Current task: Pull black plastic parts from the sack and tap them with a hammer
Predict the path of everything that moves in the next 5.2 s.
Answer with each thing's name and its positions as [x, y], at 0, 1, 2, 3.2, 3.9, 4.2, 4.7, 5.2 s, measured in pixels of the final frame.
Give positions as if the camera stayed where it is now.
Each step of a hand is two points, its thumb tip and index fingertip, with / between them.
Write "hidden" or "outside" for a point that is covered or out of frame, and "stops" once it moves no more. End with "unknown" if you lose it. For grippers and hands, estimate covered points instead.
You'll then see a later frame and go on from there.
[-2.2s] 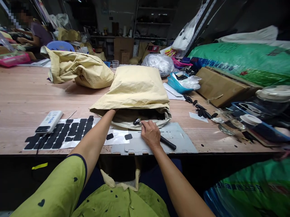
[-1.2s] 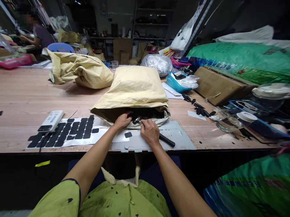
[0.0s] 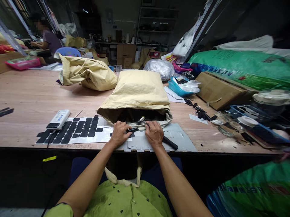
small hammer with black handle: [158, 134] [147, 140] [160, 138] [160, 137] [144, 138] [145, 141] [150, 139] [159, 136]
black plastic part: [131, 130] [129, 130] [134, 140] hidden hidden hidden hidden hidden
left hand: [131, 132]/[131, 129] [132, 133]/[132, 130] [133, 143]/[133, 139] [131, 130]/[130, 128] [131, 131]/[130, 128] [131, 131]/[130, 129] [131, 131]/[130, 128] [131, 134]/[131, 131]
right hand: [147, 125]/[146, 123] [140, 133]/[136, 127] [150, 128]/[147, 124] [151, 129]/[147, 124] [136, 128]/[133, 123] [135, 131]/[132, 126] [141, 129]/[138, 124] [148, 126]/[146, 123]

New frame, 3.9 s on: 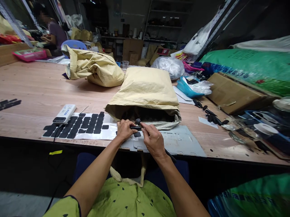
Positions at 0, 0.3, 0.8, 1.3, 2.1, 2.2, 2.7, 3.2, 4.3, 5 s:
small hammer with black handle: [152, 138] [152, 141] [158, 139] [167, 137] [166, 136] [166, 136] [166, 135] [166, 136] [162, 142] [168, 138]
black plastic part: hidden hidden hidden hidden hidden hidden [132, 120] [135, 129] [136, 129] [138, 138]
left hand: [137, 130]/[136, 127] [137, 129]/[136, 128] [137, 130]/[136, 127] [138, 133]/[137, 130] [131, 120]/[132, 118] [126, 115]/[125, 115] [134, 122]/[132, 120] [138, 132]/[137, 128] [138, 132]/[138, 129] [140, 143]/[140, 138]
right hand: [144, 128]/[140, 122] [143, 130]/[139, 125] [149, 129]/[145, 124] [155, 126]/[152, 123] [155, 126]/[153, 123] [155, 126]/[153, 123] [155, 126]/[153, 123] [155, 126]/[152, 123] [152, 131]/[149, 127] [156, 127]/[154, 123]

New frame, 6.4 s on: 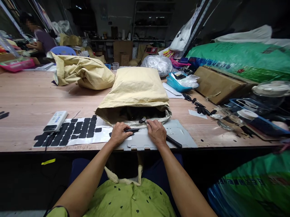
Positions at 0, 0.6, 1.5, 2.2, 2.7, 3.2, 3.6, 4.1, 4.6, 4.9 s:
small hammer with black handle: [161, 134] [149, 138] [154, 138] [162, 137] stops
black plastic part: hidden hidden hidden hidden hidden hidden hidden [130, 122] [128, 129] [128, 129]
left hand: [132, 133]/[130, 130] [132, 133]/[131, 131] [132, 133]/[131, 130] [126, 124]/[127, 133] [132, 130]/[128, 134] [133, 163]/[134, 155] [126, 119]/[132, 113] [129, 125]/[132, 122] [128, 131]/[130, 128] [128, 131]/[130, 129]
right hand: [149, 124]/[147, 121] [139, 131]/[135, 125] [145, 129]/[142, 124] [150, 127]/[148, 123] stops

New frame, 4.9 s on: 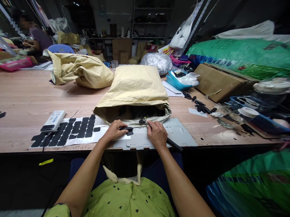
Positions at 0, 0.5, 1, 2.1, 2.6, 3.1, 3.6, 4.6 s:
small hammer with black handle: [161, 136] [160, 135] [150, 139] [148, 137] [149, 136] [161, 136] stops
left hand: [127, 130]/[128, 127] [127, 132]/[129, 129] [127, 132]/[129, 129] [127, 133]/[129, 129] [128, 132]/[129, 129] [129, 131]/[129, 128] [128, 126]/[128, 129] [135, 161]/[130, 165]
right hand: [149, 126]/[147, 121] [149, 126]/[147, 121] [142, 130]/[139, 125] [139, 129]/[135, 123] [141, 128]/[137, 121] [151, 125]/[148, 120] stops

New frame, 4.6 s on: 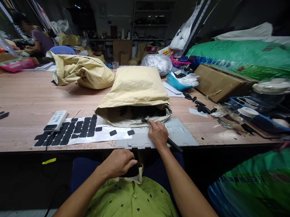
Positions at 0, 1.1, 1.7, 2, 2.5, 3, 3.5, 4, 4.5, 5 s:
small hammer with black handle: [162, 135] [162, 135] [161, 135] [157, 136] [146, 138] [148, 140] [159, 134] stops
black plastic part: hidden hidden [129, 128] [129, 128] [129, 128] [128, 129] [129, 128] [130, 129] [131, 146] hidden
left hand: [137, 160]/[132, 164] [126, 114]/[123, 114] [129, 130]/[129, 128] [129, 131]/[129, 128] [129, 130]/[130, 128] [129, 130]/[130, 128] [129, 128]/[129, 128] [129, 128]/[129, 131] [133, 148]/[132, 147] [135, 162]/[135, 157]
right hand: [152, 125]/[149, 120] [152, 125]/[149, 120] [152, 125]/[149, 120] [149, 126]/[145, 120] [137, 131]/[133, 125] [140, 132]/[137, 126] [149, 124]/[146, 119] stops

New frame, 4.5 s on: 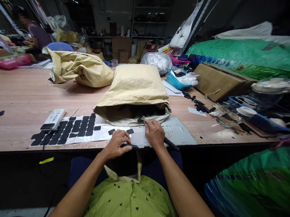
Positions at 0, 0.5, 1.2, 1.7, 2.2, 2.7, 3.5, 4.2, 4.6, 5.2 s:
small hammer with black handle: [158, 134] [158, 135] [158, 134] [158, 135] [158, 135] [153, 136] [149, 141] [158, 136] stops
left hand: [132, 147]/[131, 146] [134, 161]/[134, 157] [125, 112]/[123, 113] [130, 131]/[130, 128] [129, 132]/[129, 128] [130, 132]/[130, 129] [130, 131]/[130, 129] [128, 126]/[128, 130] [125, 123]/[126, 132] [133, 144]/[132, 141]
right hand: [147, 125]/[145, 120] [147, 125]/[145, 120] [147, 125]/[145, 120] [148, 125]/[145, 120] [148, 125]/[145, 120] [143, 128]/[140, 122] [141, 132]/[137, 126] [148, 127]/[145, 122] stops

